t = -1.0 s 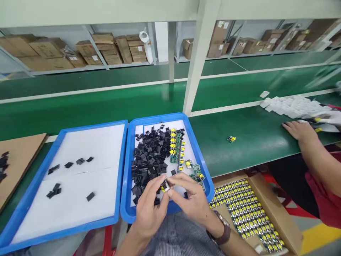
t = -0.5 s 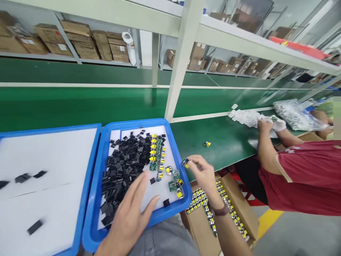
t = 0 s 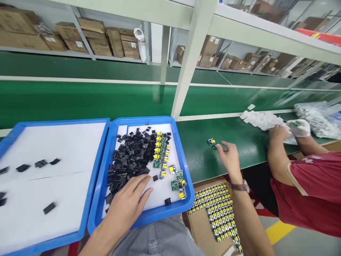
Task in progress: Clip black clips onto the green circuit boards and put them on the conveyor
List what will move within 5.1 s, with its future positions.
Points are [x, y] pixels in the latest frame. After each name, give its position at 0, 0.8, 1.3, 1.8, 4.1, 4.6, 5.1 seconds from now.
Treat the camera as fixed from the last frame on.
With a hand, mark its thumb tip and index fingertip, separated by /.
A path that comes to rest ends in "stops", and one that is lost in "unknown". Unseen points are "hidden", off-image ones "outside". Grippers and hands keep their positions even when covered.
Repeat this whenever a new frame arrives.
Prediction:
green circuit board with yellow transformer: [202, 154] [220, 141] stops
green circuit board with yellow transformer: hidden [150, 185] [145, 186] [140, 187] hidden hidden [147, 183]

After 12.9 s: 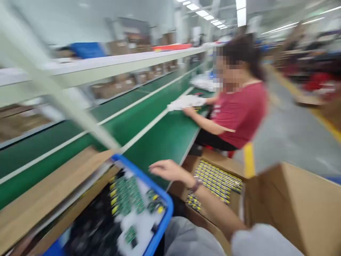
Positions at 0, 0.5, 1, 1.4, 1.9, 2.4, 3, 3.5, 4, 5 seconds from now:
green circuit board with yellow transformer: hidden [129, 248] [129, 248] [128, 242] outside outside outside outside outside outside
flat cardboard box with handwritten lid: hidden [72, 201] [56, 212] stops
small black clip: hidden [150, 245] [155, 238] [147, 239] [132, 227] [133, 226] [156, 237] [162, 233] [152, 235] [165, 234]
right hand: [149, 174]/[146, 177] [129, 200]/[124, 199] [158, 230]/[155, 237] [148, 235]/[147, 240] [130, 227]/[125, 230] [129, 234]/[123, 233] [153, 242]/[149, 250] [157, 231]/[151, 240] [139, 243]/[135, 246] [150, 239]/[143, 248]

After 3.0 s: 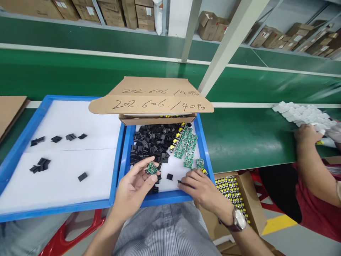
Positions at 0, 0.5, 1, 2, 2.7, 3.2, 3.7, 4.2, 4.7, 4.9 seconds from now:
green circuit board with yellow transformer: [151, 169] [147, 173] [161, 177] [150, 177] [144, 179] [142, 182] [150, 189] hidden hidden hidden
small black clip: [170, 177] [170, 177] [170, 177] [170, 177] [170, 177] [166, 178] [189, 171] [202, 182] [214, 176] [218, 177]
left hand: [156, 176]/[154, 159] [152, 180]/[150, 163] [161, 182]/[163, 168] [153, 182]/[155, 169] [147, 184]/[150, 171] [145, 186]/[148, 173] [160, 185]/[162, 189] [180, 196]/[180, 194] [184, 183]/[184, 190] [189, 181]/[187, 187]
right hand: [185, 188]/[178, 187] [188, 184]/[181, 183] [183, 180]/[179, 179] [183, 183]/[175, 181] [181, 178]/[174, 174] [176, 181]/[167, 181] [193, 174]/[187, 169] [209, 187]/[207, 184] [217, 179]/[217, 174] [220, 180]/[220, 176]

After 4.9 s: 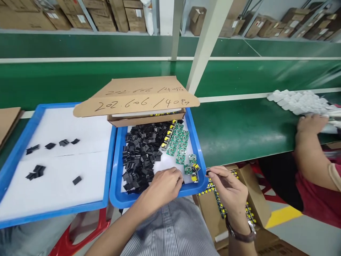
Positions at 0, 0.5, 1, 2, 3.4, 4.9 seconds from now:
green circuit board with yellow transformer: hidden [162, 172] [158, 178] [159, 183] [162, 184] [162, 199]
small black clip: [208, 172] [195, 168] [173, 178] [162, 184] [165, 183] [163, 195]
left hand: [181, 178]/[181, 185] [165, 179]/[166, 163] [158, 183]/[162, 168] [163, 193]/[161, 176] [166, 192]/[165, 177] [161, 201]/[164, 188]
right hand: [211, 176]/[210, 171] [199, 170]/[198, 166] [177, 180]/[174, 177] [166, 186]/[161, 185] [169, 184]/[166, 185] [166, 193]/[167, 192]

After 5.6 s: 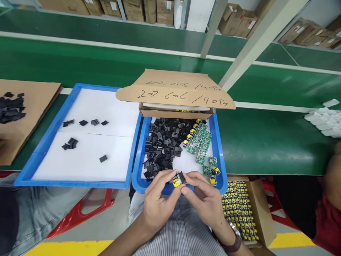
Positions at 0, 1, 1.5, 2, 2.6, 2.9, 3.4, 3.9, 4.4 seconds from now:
green circuit board with yellow transformer: [178, 180] [177, 190] [223, 138] [262, 146] [262, 152] stops
small black clip: [182, 177] [178, 188] hidden hidden hidden hidden hidden hidden hidden
green circuit board with yellow transformer: [207, 171] [207, 171] [207, 171] [207, 171] [207, 171] [205, 159] [152, 165] [153, 165] [158, 163]
left hand: [179, 186]/[179, 172] [176, 192]/[180, 182] unknown
right hand: [184, 190]/[182, 178] [181, 196]/[181, 192] [223, 142]/[225, 138] [268, 142]/[271, 139] [213, 158]/[208, 155] [206, 165]/[202, 156] [180, 156]/[175, 150] [182, 155]/[178, 155] [183, 153]/[179, 148]

